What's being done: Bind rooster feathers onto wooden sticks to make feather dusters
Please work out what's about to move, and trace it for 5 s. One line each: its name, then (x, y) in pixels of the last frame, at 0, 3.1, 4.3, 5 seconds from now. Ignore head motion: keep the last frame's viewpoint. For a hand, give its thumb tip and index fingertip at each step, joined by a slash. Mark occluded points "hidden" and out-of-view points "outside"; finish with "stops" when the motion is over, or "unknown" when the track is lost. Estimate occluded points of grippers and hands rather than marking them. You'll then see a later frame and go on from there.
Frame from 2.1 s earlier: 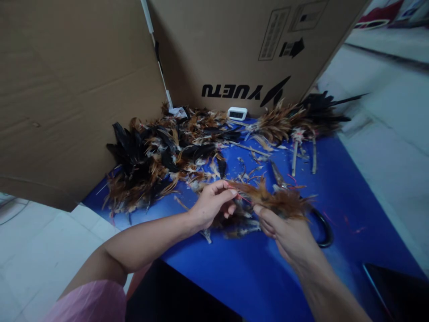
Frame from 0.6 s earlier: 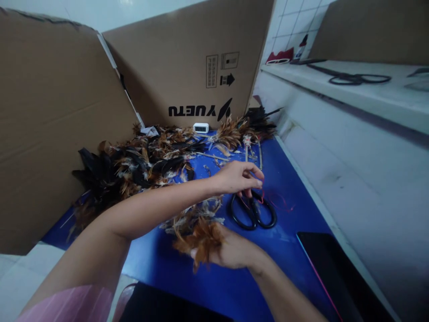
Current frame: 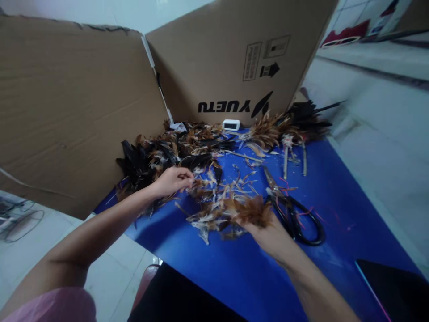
large brown feather bunch: (249, 212) hidden (222, 189) (233, 189)
left hand: (195, 181)/(195, 183) (146, 174)/(146, 179) (208, 207)/(212, 181) (212, 195)/(212, 202)

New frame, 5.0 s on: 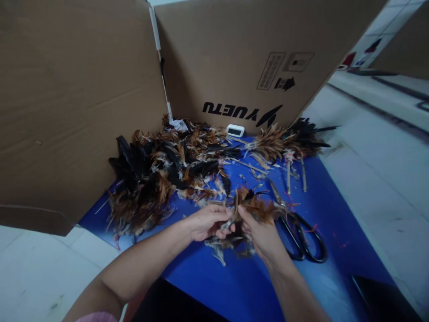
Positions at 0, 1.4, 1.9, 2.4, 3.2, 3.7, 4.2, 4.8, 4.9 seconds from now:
large brown feather bunch: (258, 210) (253, 209) (255, 208) (258, 210) (235, 224) (260, 215) (248, 214) (221, 223) (205, 230)
light brown feather tuft: hidden hidden hidden (161, 199) (214, 197) (195, 187) hidden hidden hidden
left hand: (236, 216)/(233, 221) (234, 219)/(233, 216) (141, 226)/(142, 223) (148, 211)/(149, 211) (211, 207)/(208, 201) (197, 202)/(191, 196) (227, 229)/(227, 219) (187, 246)/(192, 242) (194, 253)/(200, 250)

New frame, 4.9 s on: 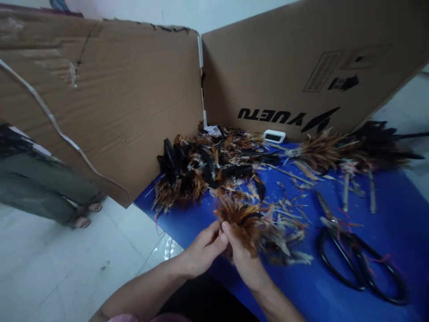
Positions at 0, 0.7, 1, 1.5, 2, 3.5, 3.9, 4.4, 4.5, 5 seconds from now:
large brown feather bunch: (238, 220) (156, 175) (150, 170) hidden hidden hidden hidden hidden hidden hidden
small brown feather bunch: hidden hidden hidden hidden (170, 192) (216, 202) (224, 211) (233, 208) (232, 210) (225, 212)
pile of pale feather scraps: (282, 240) (282, 240) (280, 228) (285, 226) (284, 234) stops
left hand: (227, 235)/(231, 238) (154, 187)/(152, 193) (147, 180)/(146, 182) (161, 199)/(157, 192) (169, 187)/(169, 193) (208, 199)/(207, 204) (216, 206)/(214, 213) (229, 214)/(226, 217) (233, 217)/(230, 220) (221, 215)/(220, 217)
right hand: (224, 222)/(217, 223) (204, 248)/(200, 229) (243, 236)/(234, 223) (254, 229)/(250, 216) (258, 229)/(254, 219) (242, 221)/(240, 223) (228, 217)/(228, 217) (236, 219)/(240, 216) (235, 220)/(237, 218) (230, 223)/(229, 232)

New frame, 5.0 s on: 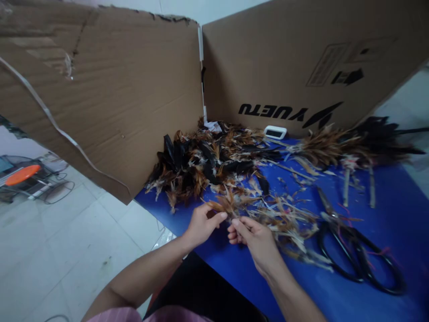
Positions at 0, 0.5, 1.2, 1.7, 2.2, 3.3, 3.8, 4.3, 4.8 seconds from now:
small brown feather bunch: (227, 207) (230, 207) (206, 213) (207, 212) (155, 177) hidden hidden hidden hidden
black and brown feather tuft: hidden hidden hidden hidden hidden (232, 208) (246, 206) (251, 213) (262, 213)
left hand: (223, 211)/(222, 213) (172, 204)/(170, 207) (202, 220)/(207, 224) (195, 216)/(196, 230) (164, 184)/(158, 180) (226, 217)/(220, 222) (215, 209)/(214, 220) (230, 220)/(223, 231) (234, 217)/(231, 212)
right hand: (232, 218)/(231, 227) (233, 217)/(231, 227) (207, 224)/(204, 223) (206, 228)/(198, 222) (227, 229)/(222, 221) (225, 226)/(226, 223) (238, 219)/(238, 221) (241, 223)/(245, 220) (246, 218)/(253, 219)

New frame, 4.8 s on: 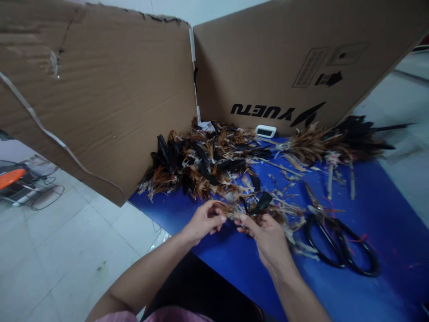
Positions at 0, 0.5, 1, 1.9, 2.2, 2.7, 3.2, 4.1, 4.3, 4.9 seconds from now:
black and brown feather tuft: (253, 208) (256, 209) (245, 208) (239, 209) (231, 212) (182, 186) hidden hidden hidden hidden
thin wooden stick: (282, 167) (282, 167) (282, 167) (282, 167) (282, 167) (282, 167) (282, 167) (276, 161) (278, 160) (285, 160)
left hand: (227, 214)/(224, 209) (229, 205)/(225, 213) (229, 205)/(222, 213) (226, 213)/(225, 218) (227, 217)/(223, 219) (189, 194)/(187, 199) (172, 161)/(170, 157) (265, 228)/(275, 211) (265, 224)/(272, 211) (265, 225)/(264, 215)
right hand: (239, 214)/(245, 215) (240, 215)/(245, 215) (236, 216)/(234, 220) (236, 217)/(232, 221) (230, 223)/(231, 235) (230, 231)/(228, 223) (326, 235)/(320, 226) (284, 165)/(280, 165) (281, 162)/(277, 163) (286, 153)/(284, 152)

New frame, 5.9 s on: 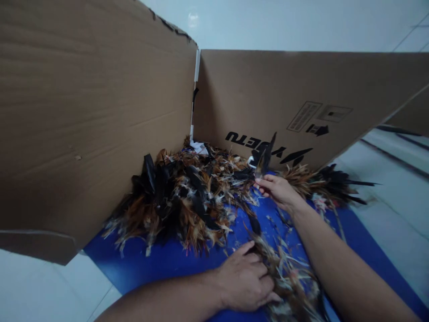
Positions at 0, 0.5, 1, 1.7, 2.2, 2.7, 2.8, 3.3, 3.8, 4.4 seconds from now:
black feather bunch: (263, 161) (190, 173) (192, 191) hidden hidden hidden hidden hidden hidden hidden
long black feather: hidden hidden hidden hidden (247, 207) (249, 226) (248, 222) (244, 191) (259, 209) hidden
left hand: (282, 305)/(264, 284) (278, 302)/(272, 284) (278, 305)/(276, 298) (274, 306)/(268, 298) (264, 270)/(265, 262) (238, 228)/(238, 227) (236, 226)/(237, 229) (238, 220)/(233, 212) (255, 238)/(251, 227) (201, 230)/(204, 230)
right hand: (253, 180)/(257, 185) (176, 195)/(180, 206) (189, 228)/(199, 214) (236, 202)/(239, 210) (253, 213)/(251, 215) (262, 229)/(258, 231) (266, 226)/(260, 226) (295, 210)/(290, 200) (335, 237)/(321, 230) (247, 230)/(243, 230)

